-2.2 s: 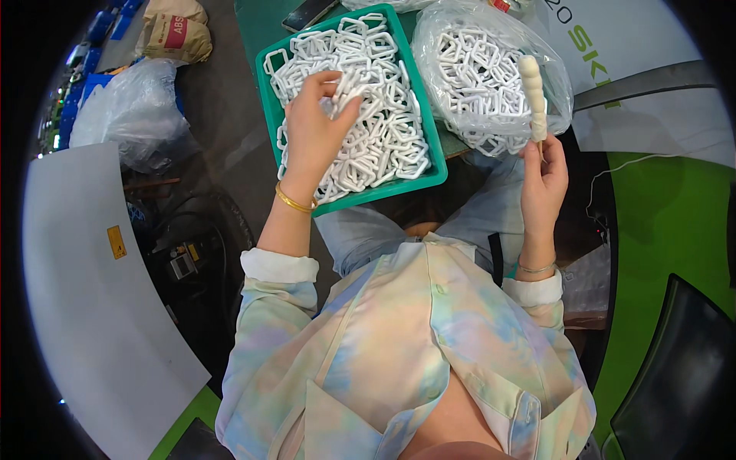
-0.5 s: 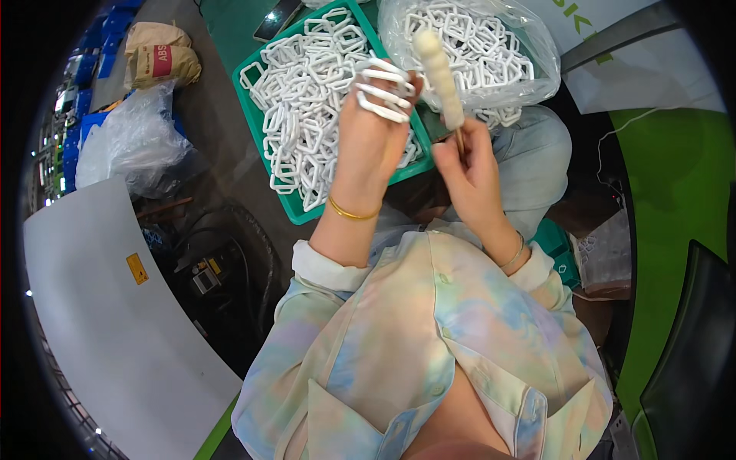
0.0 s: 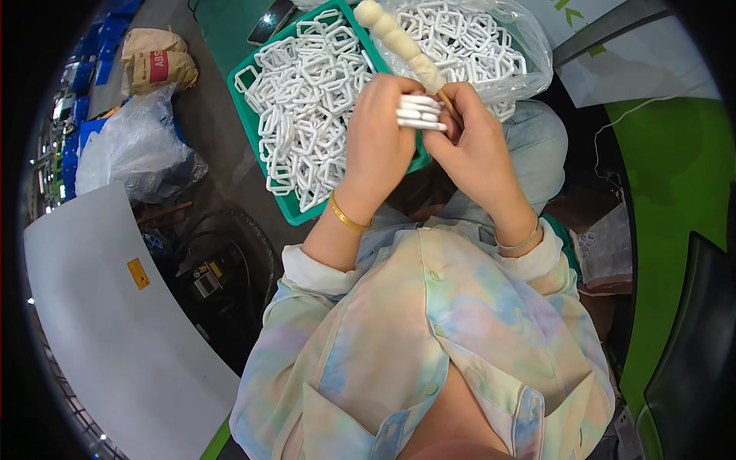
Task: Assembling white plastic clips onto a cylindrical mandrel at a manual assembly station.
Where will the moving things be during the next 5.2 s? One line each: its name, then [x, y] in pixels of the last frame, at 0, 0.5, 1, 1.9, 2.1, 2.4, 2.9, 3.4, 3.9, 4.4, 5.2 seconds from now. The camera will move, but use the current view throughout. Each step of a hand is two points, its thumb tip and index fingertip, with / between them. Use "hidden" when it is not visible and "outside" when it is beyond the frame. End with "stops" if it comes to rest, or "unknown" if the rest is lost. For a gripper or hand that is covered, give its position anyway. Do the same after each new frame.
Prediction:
cream wrapped mandrel stick: [406, 48] [414, 97] [413, 61] [453, 47] [371, 94] [432, 79] [373, 140] [481, 57] [540, 59] [517, 60] [500, 58]
bunch of white plastic clips: [420, 113] [371, 85] [402, 104] [407, 110] [411, 104] [389, 108] [399, 83] [395, 76] [434, 14] hidden hidden
left hand: [411, 113]/[414, 89] [366, 69]/[378, 60] [396, 83]/[411, 79] [418, 100]/[437, 67] [416, 98]/[434, 68] [397, 94]/[410, 60] [391, 83]/[404, 49] [401, 80]/[406, 32] [432, 8]/outside [327, 103]/[333, 81] [333, 88]/[334, 71]
right hand: [424, 125]/[432, 106] [453, 135]/[444, 139] [431, 120]/[433, 107] [443, 105]/[460, 85] [406, 143]/[419, 116] [464, 120]/[464, 120] [430, 164]/[427, 167] [500, 106]/[492, 110] [549, 108]/[534, 108] [533, 107]/[516, 106] [518, 107]/[502, 107]

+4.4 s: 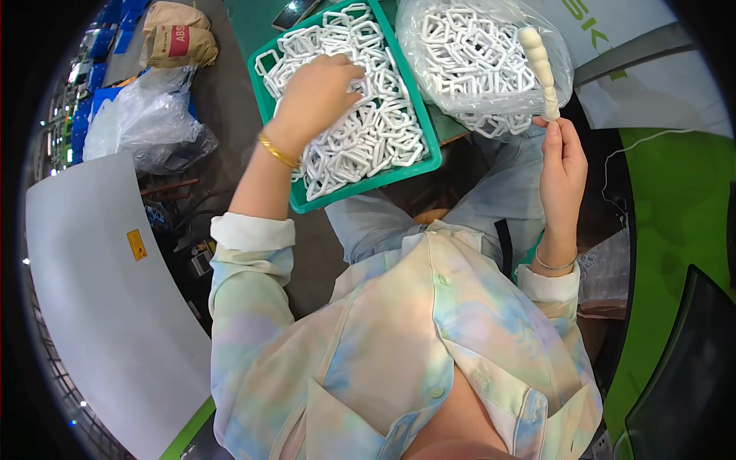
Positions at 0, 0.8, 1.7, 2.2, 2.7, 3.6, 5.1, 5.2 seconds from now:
cream wrapped mandrel stick: [543, 75] [526, 71] [520, 76] [507, 83] [422, 99] [432, 82] [441, 68] [513, 58]
bunch of white plastic clips: hidden [362, 76] [356, 85] [366, 89] [381, 90] [426, 112] [432, 115] [434, 106]
left hand: [349, 94]/[358, 73] [358, 80]/[360, 64] [352, 87]/[358, 74] [362, 95]/[370, 82] [378, 74]/[382, 67] [434, 103]/[442, 91] [428, 99]/[450, 80] [432, 99]/[447, 75]
right hand: [553, 123]/[537, 121] [539, 121]/[523, 119] [534, 124]/[519, 124] [523, 130]/[509, 128] [444, 144]/[443, 135] [469, 126]/[466, 124] [442, 129]/[448, 118] [477, 112]/[486, 99]

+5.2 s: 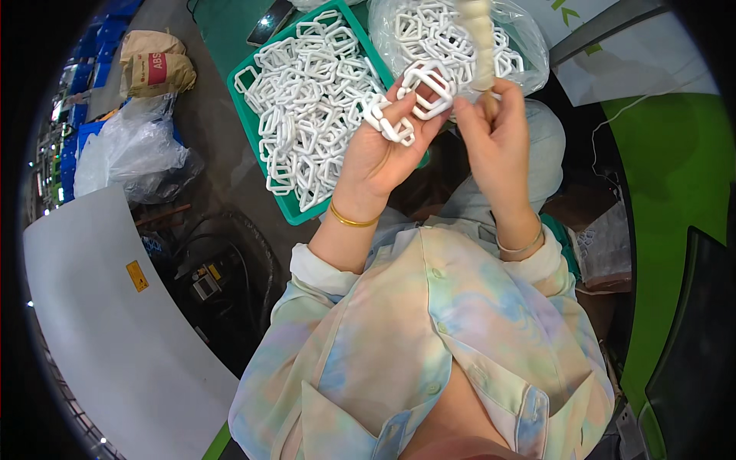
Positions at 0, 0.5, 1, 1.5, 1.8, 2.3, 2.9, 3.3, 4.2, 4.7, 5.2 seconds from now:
cream wrapped mandrel stick: [483, 44] [443, 66] [468, 61] [451, 79] [474, 63] [549, 70] [550, 73] [542, 72] [502, 67] [501, 73] [499, 74]
bunch of white plastic clips: [411, 101] [393, 97] [396, 94] [383, 89] [394, 81] [430, 21] hidden hidden hidden hidden hidden
left hand: [407, 95]/[420, 70] [402, 94]/[405, 61] [399, 93]/[409, 59] [383, 88]/[394, 55] [394, 83]/[407, 45] [427, 15]/outside [449, 86]/[452, 77] [454, 69]/[450, 54] [314, 61]/[320, 49] [312, 31]/[316, 24] [339, 35]/[334, 27]
right hand: [453, 102]/[461, 88] [469, 114]/[459, 121] [495, 109]/[484, 112] [480, 121]/[473, 126] [501, 109]/[493, 113] [559, 116]/[541, 119] [559, 119]/[541, 120] [552, 120]/[537, 123] [520, 114]/[505, 119] stops

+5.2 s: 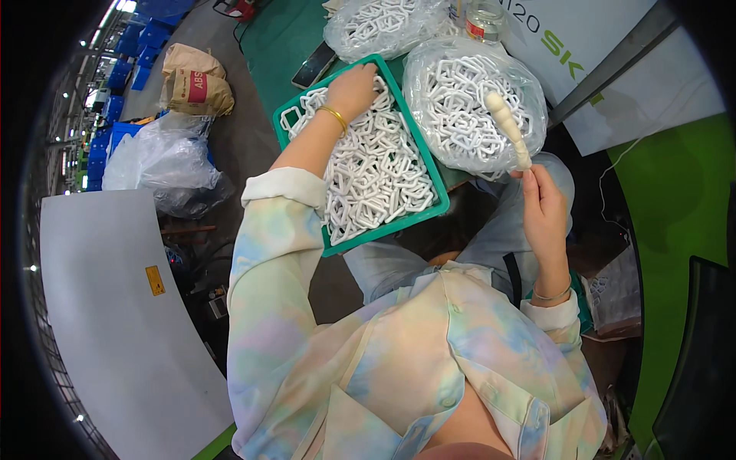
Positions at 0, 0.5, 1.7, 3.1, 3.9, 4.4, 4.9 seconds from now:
cream wrapped mandrel stick: [511, 130] [498, 135] [397, 116] [418, 124] [418, 130] [452, 106] [412, 146]
bunch of white plastic clips: [377, 85] [356, 89] [355, 165] [426, 168] [413, 167] [422, 168] [414, 156]
left hand: [375, 87]/[371, 79] [351, 91]/[349, 73] [354, 144]/[357, 144] [417, 162]/[416, 138] [417, 149]/[436, 144] [427, 159]/[441, 144] [412, 153]/[422, 133]
right hand: [527, 169]/[517, 173] [517, 172]/[507, 175] [405, 163]/[409, 158] [433, 185]/[440, 167] [436, 176]/[436, 159] [438, 166]/[452, 147] [441, 185]/[444, 182]

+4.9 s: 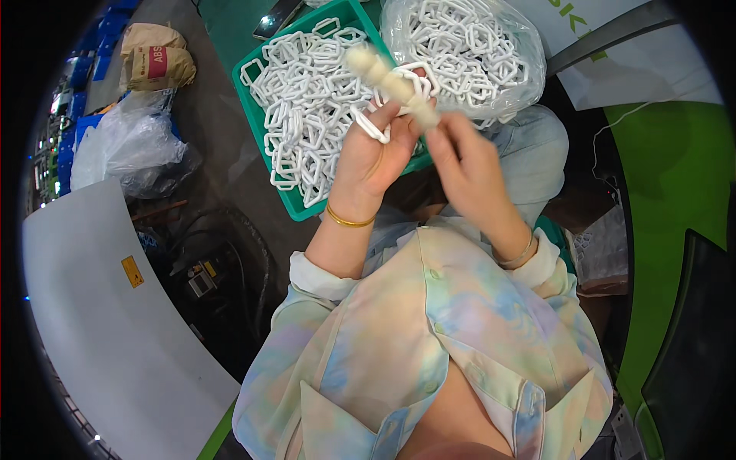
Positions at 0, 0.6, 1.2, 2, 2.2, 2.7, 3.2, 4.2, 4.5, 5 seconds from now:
cream wrapped mandrel stick: [396, 87] [447, 72] [552, 71] [524, 63] [521, 63] [517, 65] [518, 64] [525, 56] [527, 61] [385, 61]
bunch of white plastic clips: [397, 100] [392, 99] [449, 19] hidden hidden hidden hidden hidden hidden hidden
bunch of white plastic clips: hidden hidden hidden hidden [371, 111] [377, 96] [385, 96] [382, 98] [381, 96] [374, 107]
left hand: [396, 96]/[406, 74] [398, 90]/[405, 63] [433, 6]/outside [361, 110]/[364, 97] [364, 114]/[367, 104] [368, 118]/[374, 103] [382, 108]/[386, 94] [380, 113]/[390, 97] [377, 106]/[376, 75] [376, 111]/[374, 86]
right hand: [432, 132]/[433, 129] [486, 110]/[475, 112] [554, 117]/[538, 117] [533, 109]/[517, 110] [530, 108]/[515, 110] [528, 110]/[512, 113] [529, 111]/[514, 112] [534, 102]/[519, 103] [536, 105]/[521, 106] [404, 112]/[407, 95]

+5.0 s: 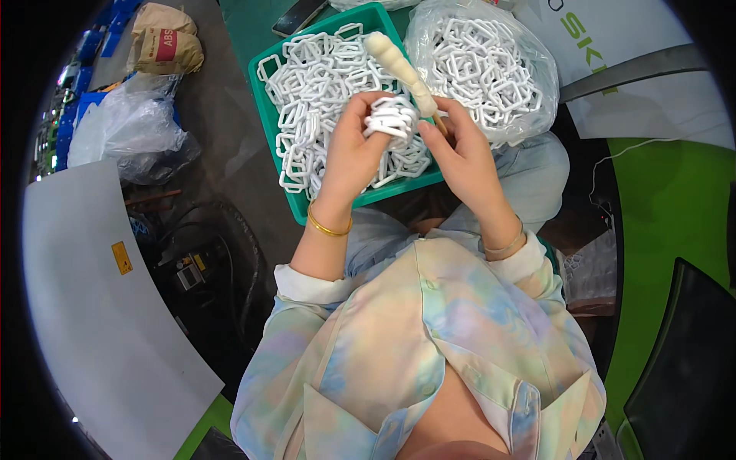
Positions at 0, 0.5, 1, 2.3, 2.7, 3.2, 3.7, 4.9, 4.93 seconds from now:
cream wrapped mandrel stick: [406, 76] [402, 74] [383, 114] [410, 121] [441, 75] [428, 73] [489, 58] [415, 116] [404, 127]
bunch of white plastic clips: [391, 120] [389, 131] [365, 118] [391, 101] [404, 112] [402, 125] [413, 118] [400, 98] [402, 98]
left hand: [392, 124]/[392, 99] [383, 133]/[397, 105] [357, 110]/[361, 88] [378, 88]/[395, 79] [400, 101]/[419, 91] [398, 107]/[419, 95] [411, 108]/[430, 90] [376, 103]/[406, 80] [376, 101]/[405, 79]
right hand: [420, 128]/[423, 112] [411, 132]/[412, 129] [419, 151]/[413, 150] [447, 155]/[442, 152] [449, 130]/[445, 119] [433, 135]/[444, 118] [455, 120]/[472, 103] [456, 151]/[448, 156] [452, 154]/[446, 159]

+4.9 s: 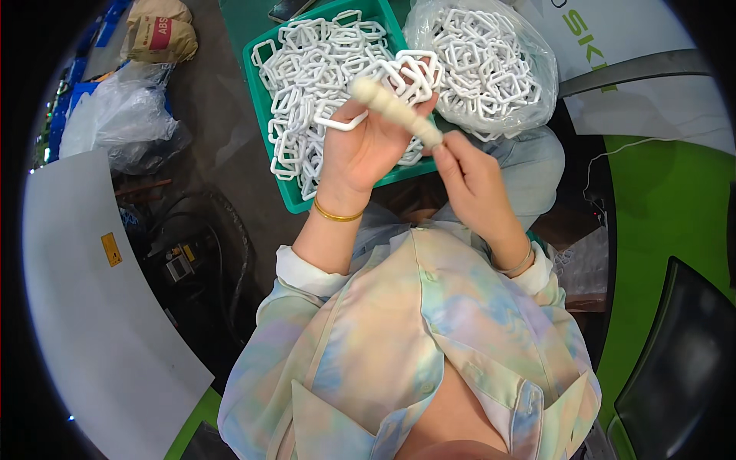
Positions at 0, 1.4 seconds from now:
cream wrapped mandrel stick: [399, 113] [569, 94]
bunch of white plastic clips: [398, 83] [492, 36]
left hand: [371, 85]/[402, 64] [497, 36]/[512, 24]
right hand: [447, 141]/[441, 146] [564, 134]/[548, 132]

